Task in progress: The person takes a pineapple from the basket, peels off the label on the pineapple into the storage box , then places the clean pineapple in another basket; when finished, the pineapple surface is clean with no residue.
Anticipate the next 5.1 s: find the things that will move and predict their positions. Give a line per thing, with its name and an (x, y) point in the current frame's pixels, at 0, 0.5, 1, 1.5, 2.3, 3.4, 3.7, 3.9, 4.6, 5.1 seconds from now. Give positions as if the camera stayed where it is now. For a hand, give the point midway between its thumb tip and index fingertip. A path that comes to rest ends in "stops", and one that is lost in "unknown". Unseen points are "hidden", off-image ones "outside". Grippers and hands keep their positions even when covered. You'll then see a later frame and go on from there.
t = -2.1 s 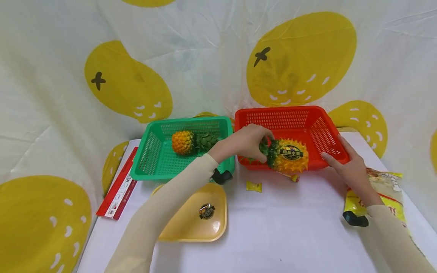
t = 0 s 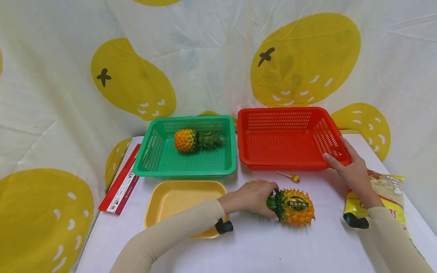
round black and gold label: (297, 204) (297, 204) (297, 204) (297, 204) (297, 204) (297, 204) (297, 201) (296, 201) (298, 200) (252, 183)
left hand: (283, 207) (283, 206) (283, 204) (282, 206) (281, 203) (297, 199) (295, 199) (295, 199) (294, 196) (253, 179)
right hand: (341, 146) (342, 148) (328, 159) (300, 190) (294, 199) stops

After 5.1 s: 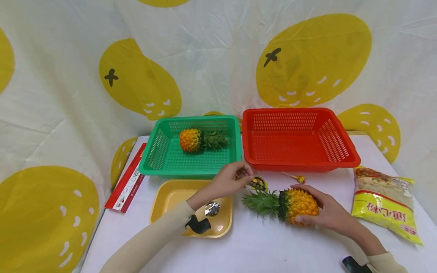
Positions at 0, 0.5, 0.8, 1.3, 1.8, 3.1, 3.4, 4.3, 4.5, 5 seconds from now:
round black and gold label: (257, 184) (221, 195) (211, 198) (202, 199) (199, 203) stops
left hand: (258, 179) (222, 190) (213, 194) (200, 196) (198, 200) (193, 198) (202, 197) (282, 194) (291, 196) (298, 203)

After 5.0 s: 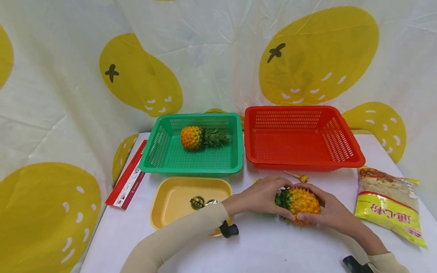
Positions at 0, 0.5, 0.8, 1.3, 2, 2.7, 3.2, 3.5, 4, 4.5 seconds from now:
large pineapple: (294, 205) (294, 205) (294, 204) (294, 207) (295, 207) (295, 207) (295, 207) (295, 208) (299, 202) (273, 169)
left hand: (299, 203) (302, 205) (302, 205) (301, 207) (301, 207) (301, 208) (301, 208) (301, 208) (305, 200) (275, 166)
right hand: (302, 199) (304, 199) (303, 198) (315, 186) (354, 151) (351, 150) stops

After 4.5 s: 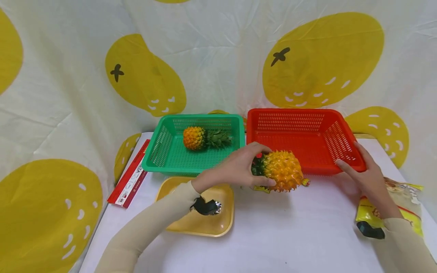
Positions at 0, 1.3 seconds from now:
large pineapple: (274, 171) (214, 146)
left hand: (277, 168) (220, 141)

